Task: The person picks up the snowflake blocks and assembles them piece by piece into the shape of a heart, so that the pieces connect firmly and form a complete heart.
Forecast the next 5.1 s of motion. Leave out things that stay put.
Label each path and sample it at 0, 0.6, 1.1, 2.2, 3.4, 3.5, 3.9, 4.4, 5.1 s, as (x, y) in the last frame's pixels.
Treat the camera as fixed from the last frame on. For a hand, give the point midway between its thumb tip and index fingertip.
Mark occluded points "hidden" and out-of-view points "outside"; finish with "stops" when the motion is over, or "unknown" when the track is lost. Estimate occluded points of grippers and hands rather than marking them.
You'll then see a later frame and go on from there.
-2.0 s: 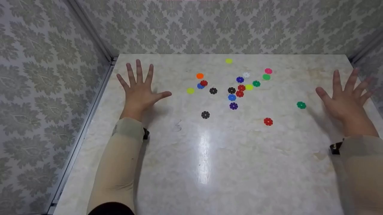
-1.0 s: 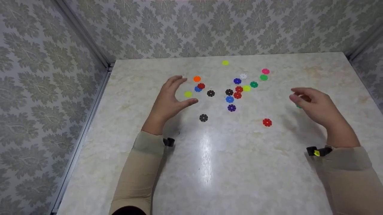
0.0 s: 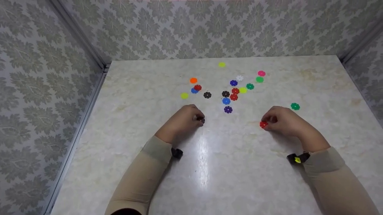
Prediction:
dark brown snowflake block: (202, 120) (211, 110) (223, 115) (227, 120) (220, 112) (220, 112) (220, 111) (220, 111) (222, 115)
red snowflake block: (264, 124) (253, 110) (237, 111) (232, 118) (224, 108) (224, 108) (223, 108) (224, 108) (228, 116)
dark green snowflake block: (295, 106) (295, 106) (295, 106) (295, 106) (295, 106) (295, 106) (295, 106) (296, 106) (254, 104)
left hand: (200, 122) (208, 111) (219, 114) (223, 118) (216, 112) (216, 111) (215, 112) (215, 113) (219, 113)
right hand: (259, 124) (251, 110) (235, 110) (231, 117) (271, 95) (283, 93) (296, 102) (292, 106) (253, 102)

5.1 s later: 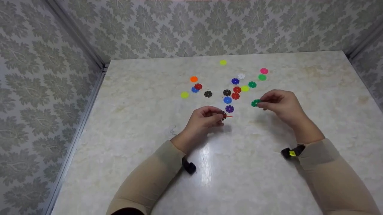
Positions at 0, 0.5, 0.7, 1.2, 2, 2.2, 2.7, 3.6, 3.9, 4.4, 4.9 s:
dark brown snowflake block: (223, 115) (224, 116) (225, 117) (229, 123) (230, 128) (230, 128) (223, 114) (216, 110) (216, 111) (215, 113) (214, 114)
red snowflake block: (229, 116) (230, 120) (230, 121) (234, 126) (234, 133) (234, 132) (229, 111) (217, 104) (215, 106) (218, 109) (219, 110)
dark green snowflake block: (256, 103) (238, 107) (235, 110) (232, 117) (231, 122) (231, 122) (219, 108) (206, 109) (207, 111) (209, 114) (208, 115)
purple snowflake block: (230, 109) (230, 109) (230, 109) (230, 109) (230, 109) (230, 109) (230, 109) (229, 107) (228, 109) (226, 101) (224, 102)
left hand: (220, 113) (220, 113) (221, 114) (225, 119) (226, 123) (226, 123) (217, 113) (212, 105) (213, 107) (217, 109) (218, 111)
right hand: (255, 101) (238, 105) (235, 108) (232, 113) (231, 117) (231, 117) (232, 107) (226, 109) (225, 109) (224, 98) (223, 100)

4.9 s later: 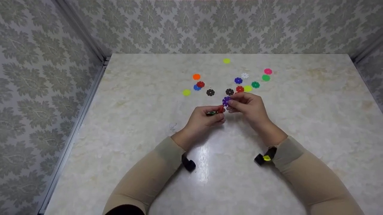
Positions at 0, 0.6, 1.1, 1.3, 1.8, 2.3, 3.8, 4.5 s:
purple snowflake block: (227, 102) (225, 104) (227, 105) (227, 105) (225, 106) (222, 109) (217, 106) (216, 106)
light blue snowflake block: (230, 99) (230, 99) (230, 99) (230, 99) (230, 99) (230, 99) (231, 108) (223, 110)
left hand: (220, 110) (221, 111) (222, 112) (222, 111) (222, 107) (218, 106) (213, 105) (212, 105)
right hand: (225, 99) (221, 104) (221, 106) (221, 106) (224, 103) (222, 104) (229, 108) (223, 111)

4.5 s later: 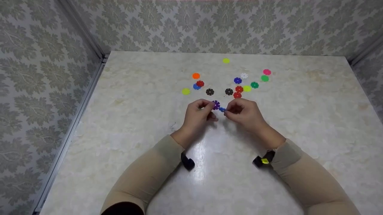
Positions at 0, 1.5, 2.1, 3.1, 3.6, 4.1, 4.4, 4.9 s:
dark brown snowflake block: hidden (223, 121) (226, 122) (225, 120) (217, 123) (214, 122) (213, 122) (216, 124)
red snowflake block: hidden (220, 116) (220, 120) (219, 117) (215, 118) stops
dark green snowflake block: hidden (216, 124) (220, 127) (220, 124) (210, 125) stops
purple snowflake block: (215, 105) (219, 108) (218, 114) (214, 114) (213, 107) stops
pink snowflake block: (267, 72) (267, 72) (267, 72) (266, 72) (270, 68) (239, 96) (232, 105) (229, 108)
left hand: (211, 104) (216, 105) (220, 108) (216, 105) (218, 105) (217, 104) (217, 104) (220, 107)
right hand: (223, 111) (224, 105) (226, 101) (264, 70) (267, 68) (239, 94) (229, 102) (226, 107)

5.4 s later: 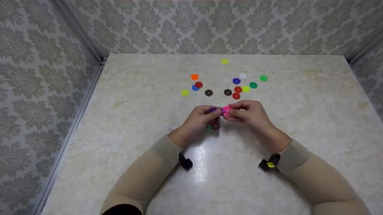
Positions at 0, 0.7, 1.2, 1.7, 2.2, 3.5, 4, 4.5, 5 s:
dark brown snowflake block: (216, 127) (214, 122) (214, 123) (214, 124) (213, 121) (205, 121) (205, 121) (203, 122) (197, 123)
red snowflake block: (215, 122) (212, 118) (213, 119) (213, 119) (211, 117) (206, 116) (206, 116) (204, 117) (200, 119)
dark green snowflake block: (209, 128) (207, 124) (208, 124) (208, 126) (207, 123) (202, 122) (202, 123) (200, 124) hidden
purple snowflake block: (212, 110) (210, 105) (211, 106) (211, 107) (209, 105) (204, 104) (204, 104) (202, 105) (201, 107)
light blue snowflake block: (221, 112) (220, 108) (220, 108) (220, 109) (217, 106) (213, 106) (213, 106) hidden hidden
pink snowflake block: (227, 111) (225, 107) (225, 108) (226, 108) (222, 105) (218, 106) (218, 106) (217, 108) (215, 115)
red snowflake block: (236, 96) (236, 96) (236, 96) (235, 96) (234, 91) (226, 108) (226, 111) (223, 114) (219, 121)
left hand: (220, 110) (217, 107) (217, 107) (218, 108) (215, 104) (211, 103) (211, 103) (212, 106) (208, 112)
right hand: (224, 109) (242, 88) (233, 94) (232, 97) (232, 92) (226, 111) (225, 114) (220, 117) (213, 120)

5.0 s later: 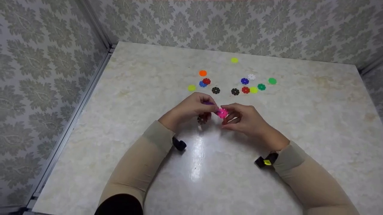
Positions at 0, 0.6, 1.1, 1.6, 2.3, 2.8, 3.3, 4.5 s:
dark brown snowflake block: (202, 119) (200, 119) (201, 119) (200, 119) (198, 122) (198, 123) (202, 121) (216, 119)
pink snowflake block: (222, 113) (221, 116) (221, 114) (220, 113) (218, 120) (218, 121) (220, 113) (212, 107)
red snowflake block: (224, 120) (222, 123) (222, 121) (221, 121) (218, 128) (218, 129) (223, 121) (218, 101)
dark brown snowflake block: (235, 91) (235, 91) (235, 91) (235, 91) (235, 91) (235, 91) (238, 101) (229, 102)
left hand: (215, 110) (215, 112) (215, 109) (215, 110) (213, 116) (213, 116) (214, 109) (215, 101)
right hand: (218, 118) (216, 121) (216, 118) (214, 119) (232, 96) (232, 97) (235, 103) (227, 101)

